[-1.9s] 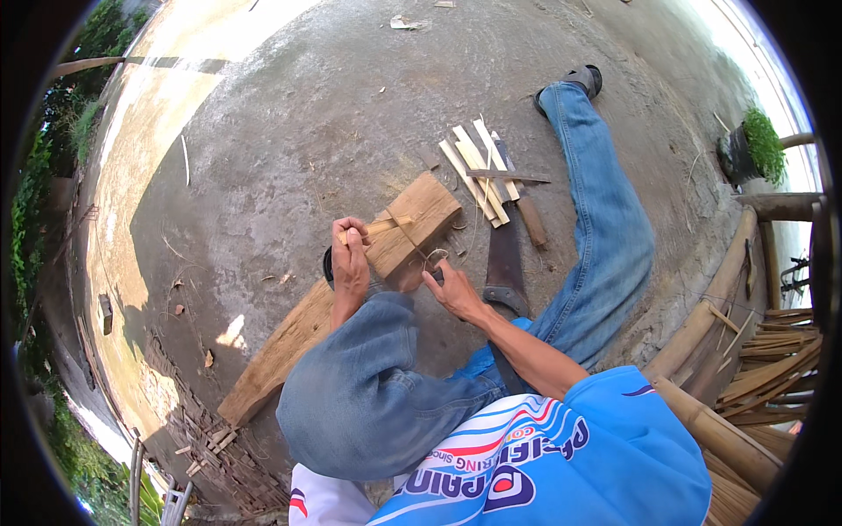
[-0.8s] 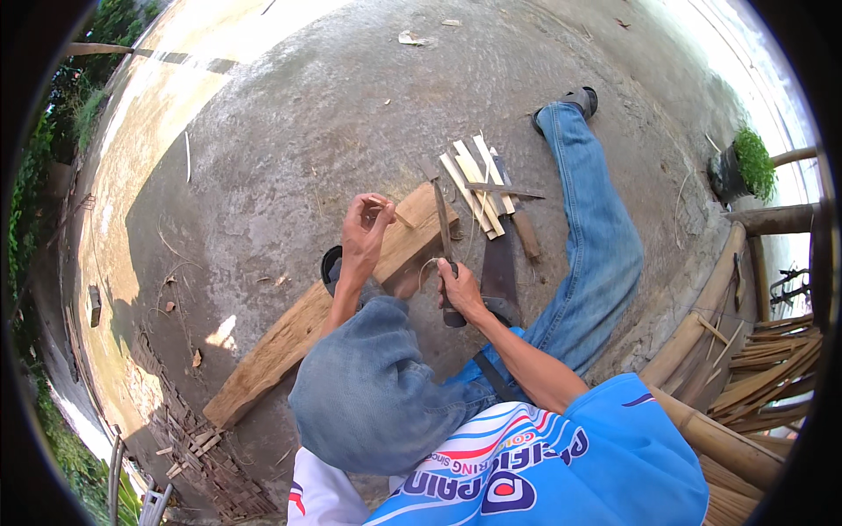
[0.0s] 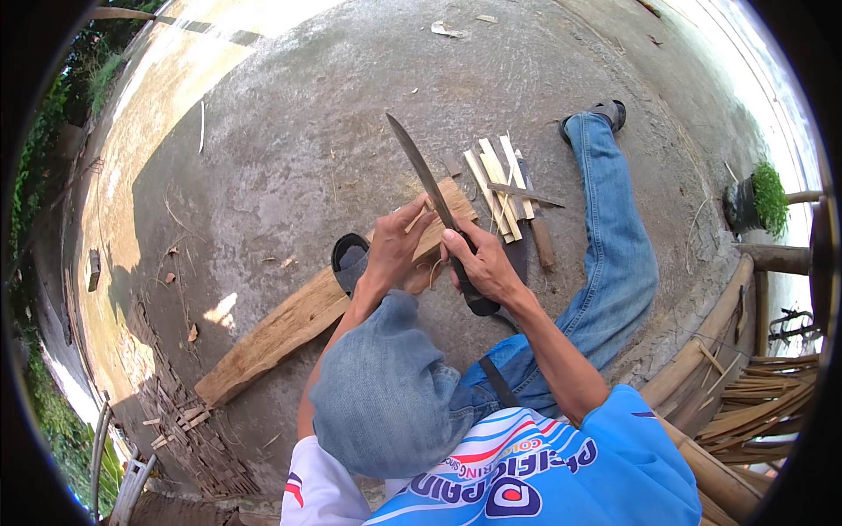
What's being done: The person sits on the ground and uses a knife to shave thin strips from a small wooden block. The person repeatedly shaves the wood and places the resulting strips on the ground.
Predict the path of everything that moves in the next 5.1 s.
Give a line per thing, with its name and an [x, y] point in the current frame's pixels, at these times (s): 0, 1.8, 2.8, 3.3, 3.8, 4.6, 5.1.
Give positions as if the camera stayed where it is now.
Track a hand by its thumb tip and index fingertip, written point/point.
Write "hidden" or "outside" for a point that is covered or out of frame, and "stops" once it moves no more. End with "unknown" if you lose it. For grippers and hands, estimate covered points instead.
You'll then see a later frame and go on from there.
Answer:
long knife with black handle: [442, 210] [441, 208] [432, 206] [440, 216] [455, 208] [445, 229] [439, 235]
flat bamboo piece: [426, 206] [431, 199] [438, 210] [435, 209] [447, 202] [438, 206] [420, 216]
left hand: [432, 218]/[429, 193] [425, 214]/[426, 193] [364, 229]/[355, 225] [422, 185]/[427, 209] [445, 182]/[442, 198] [423, 205]/[428, 217] [405, 217]/[414, 222]
right hand: [446, 233]/[436, 214] [437, 238]/[433, 203] [434, 241]/[438, 204] [435, 238]/[438, 204] [450, 227]/[453, 194] [450, 248]/[460, 257] [439, 253]/[450, 259]

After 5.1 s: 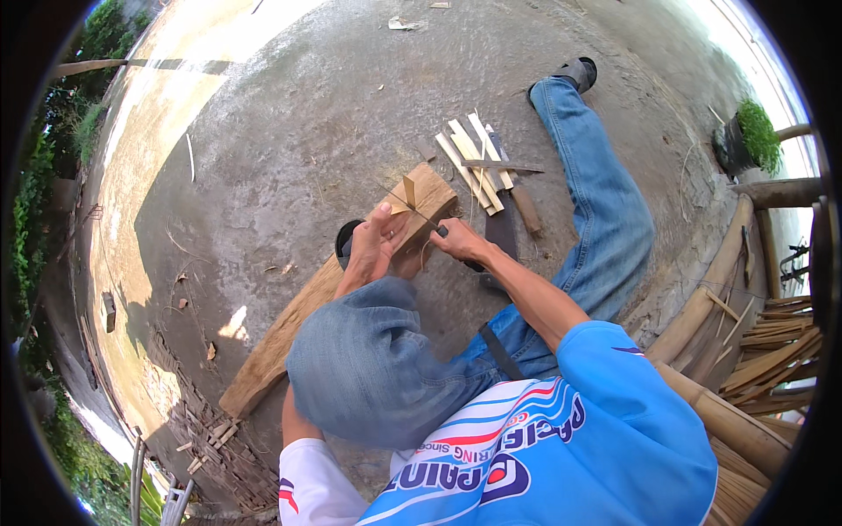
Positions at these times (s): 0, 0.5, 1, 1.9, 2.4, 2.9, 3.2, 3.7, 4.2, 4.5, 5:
long knife with black handle: [426, 218] [425, 226] [431, 228] [421, 193] [421, 196] [417, 196] [416, 195] [421, 190] [439, 191] [441, 172] [428, 192]
flat bamboo piece: [400, 201] [394, 216] [394, 216] [411, 191] [412, 194] [411, 194] [409, 191] [413, 183] [426, 193] [420, 173] [421, 189]
left hand: [384, 204]/[397, 208] [382, 211]/[396, 215] [380, 208]/[390, 209] [419, 199]/[415, 181] [419, 200]/[417, 184] [418, 199]/[416, 183] [416, 197]/[414, 181] [418, 203]/[408, 179] [369, 218]/[355, 209] [359, 215]/[358, 212] [415, 168]/[415, 203]
right hand: [429, 235]/[442, 240] [423, 242]/[435, 250] [436, 247]/[443, 252] [430, 197]/[417, 206] [430, 199]/[418, 216] [425, 200]/[417, 217] [423, 200]/[413, 207] [430, 199]/[424, 219] [440, 192]/[433, 186] [431, 201]/[436, 177] [428, 218]/[435, 194]

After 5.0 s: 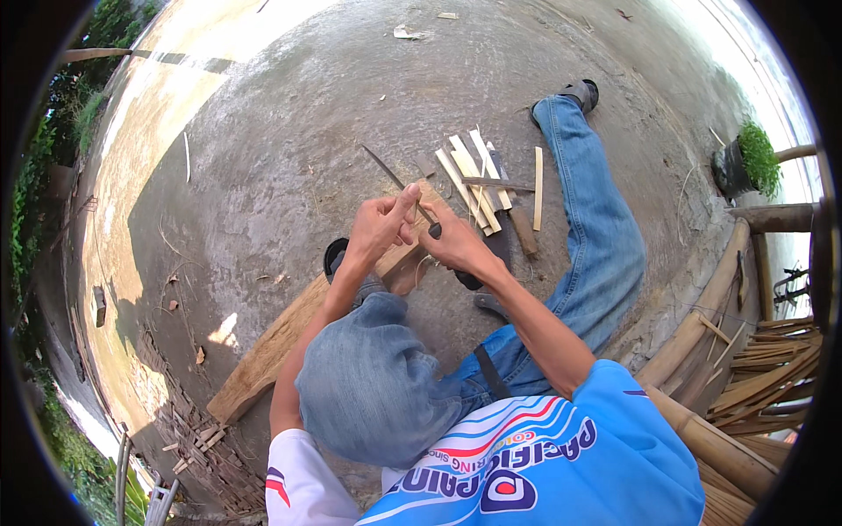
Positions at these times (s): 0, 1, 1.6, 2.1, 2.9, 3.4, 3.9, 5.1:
long knife with black handle: [422, 212] [424, 235] [450, 235] [444, 231] [430, 251] [427, 252] [413, 209] [396, 260]
flat bamboo piece: [416, 210] [396, 227] [387, 218] [378, 226] [371, 223] [371, 226] [400, 203] [365, 243]
left hand: [410, 188]/[409, 224] [384, 237]/[393, 259] [382, 212]/[390, 209] [368, 213]/[370, 207] [358, 216]/[360, 204] [369, 219]/[372, 219] [406, 210]/[394, 212] [346, 243]/[357, 258]
right hand: [422, 239]/[429, 214] [427, 264]/[436, 260] [443, 257]/[446, 258] [435, 253]/[442, 228] [424, 274]/[435, 257] [423, 272]/[428, 265] [415, 227]/[406, 208] [392, 278]/[403, 275]

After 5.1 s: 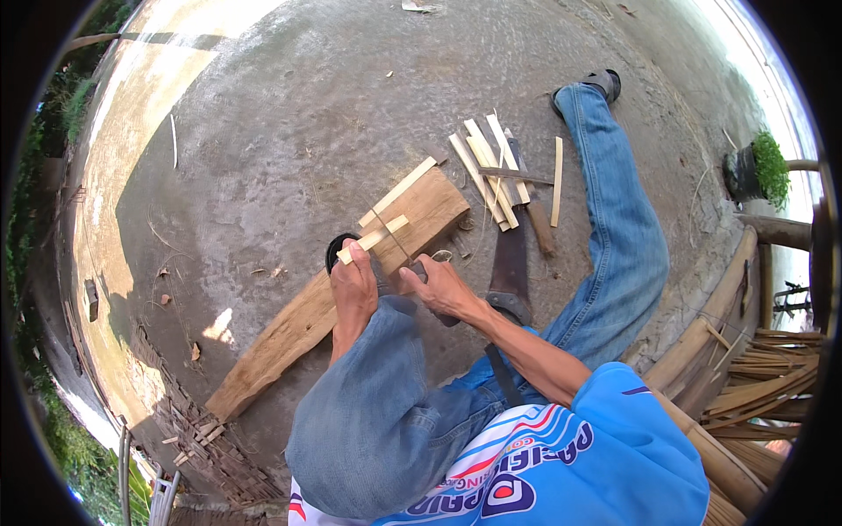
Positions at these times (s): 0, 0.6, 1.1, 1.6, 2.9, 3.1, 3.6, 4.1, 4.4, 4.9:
long knife with black handle: [405, 255] [392, 266] [406, 260] [420, 251] [412, 226] [421, 250] [380, 247] [377, 246] stops
flat bamboo piece: [374, 238] [371, 239] [372, 238] [370, 236] [368, 220] [369, 224] [384, 231] stops
left hand: [352, 239]/[363, 254] [348, 242]/[364, 261] [348, 239]/[363, 254] [349, 241]/[364, 256] [335, 208]/[339, 221] [336, 215]/[351, 243] [349, 228]/[364, 255] [348, 233]/[369, 250] [347, 232]/[365, 258] [348, 231]/[364, 256]
right hand: [402, 275]/[412, 270] [404, 284]/[417, 279] [411, 276]/[424, 271] [423, 269]/[436, 270] [406, 253]/[425, 242] [416, 275]/[436, 271] [380, 276]/[386, 271] [382, 274]/[393, 268] [380, 276]/[391, 277] [385, 271]/[396, 280]

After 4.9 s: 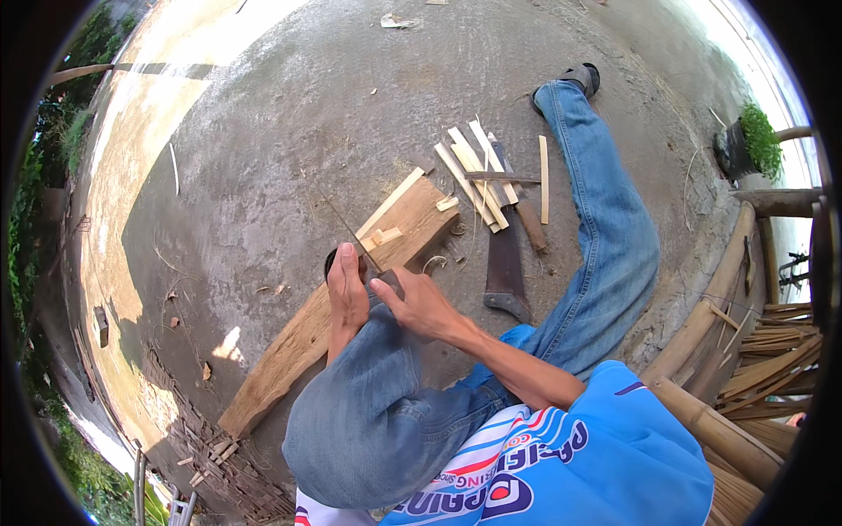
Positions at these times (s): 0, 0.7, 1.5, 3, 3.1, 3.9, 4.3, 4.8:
long knife with black handle: [368, 256] [398, 252] [396, 255] [415, 247] [416, 248] [428, 240] [427, 238] [422, 247]
flat bamboo piece: [375, 241] [376, 234] [378, 240] [385, 221] [385, 221] [391, 214] stops
left hand: [341, 237]/[359, 261] [337, 241]/[356, 263] [347, 253]/[362, 268] [351, 226]/[367, 244] [351, 224]/[367, 242] [355, 212]/[371, 234] [354, 215]/[370, 235] [361, 211]/[375, 232]
right hand: [380, 273]/[392, 283] [394, 271]/[405, 279] [396, 276]/[408, 284] [417, 275]/[429, 280] [419, 272]/[431, 280] [433, 265]/[443, 272] [431, 264]/[443, 266] [434, 262]/[451, 263]

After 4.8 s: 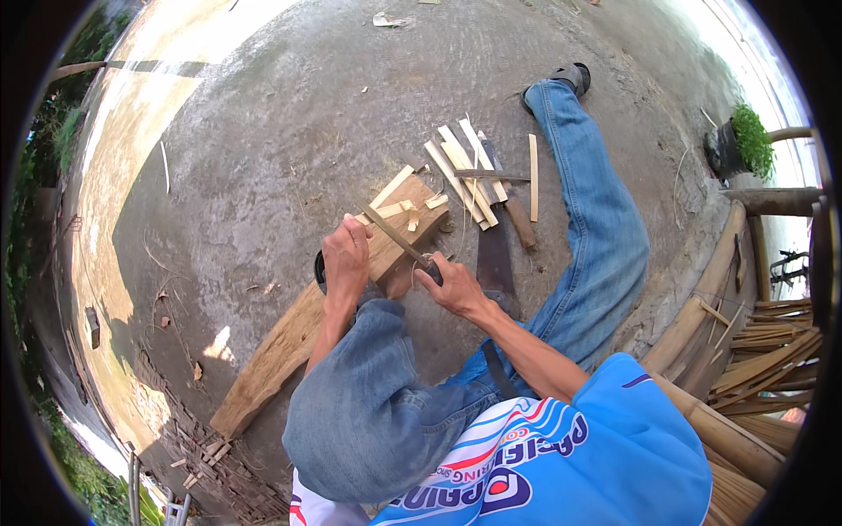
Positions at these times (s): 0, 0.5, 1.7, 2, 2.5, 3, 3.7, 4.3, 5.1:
long knife with black handle: [410, 250] [423, 240] [434, 241] [434, 239] [430, 245] [441, 240] [347, 205] [398, 255] [370, 261]
flat bamboo piece: [379, 213] [376, 215] [381, 215] [378, 213] [375, 215] [372, 208] [384, 242] [345, 243] [369, 247]
left hand: [350, 214]/[364, 235] [346, 218]/[361, 236] [350, 211]/[364, 232] [348, 213]/[363, 234] [341, 215]/[359, 236] [321, 227]/[351, 236] [366, 216]/[360, 204] [310, 239]/[325, 264] [341, 248]/[358, 268]
right hand: [423, 265]/[440, 266] [426, 264]/[441, 266] [434, 258]/[449, 261] [436, 260]/[452, 267] [433, 264]/[449, 269] [440, 251]/[443, 270] [373, 248]/[378, 220] [396, 280]/[413, 286] [378, 286]/[386, 296]

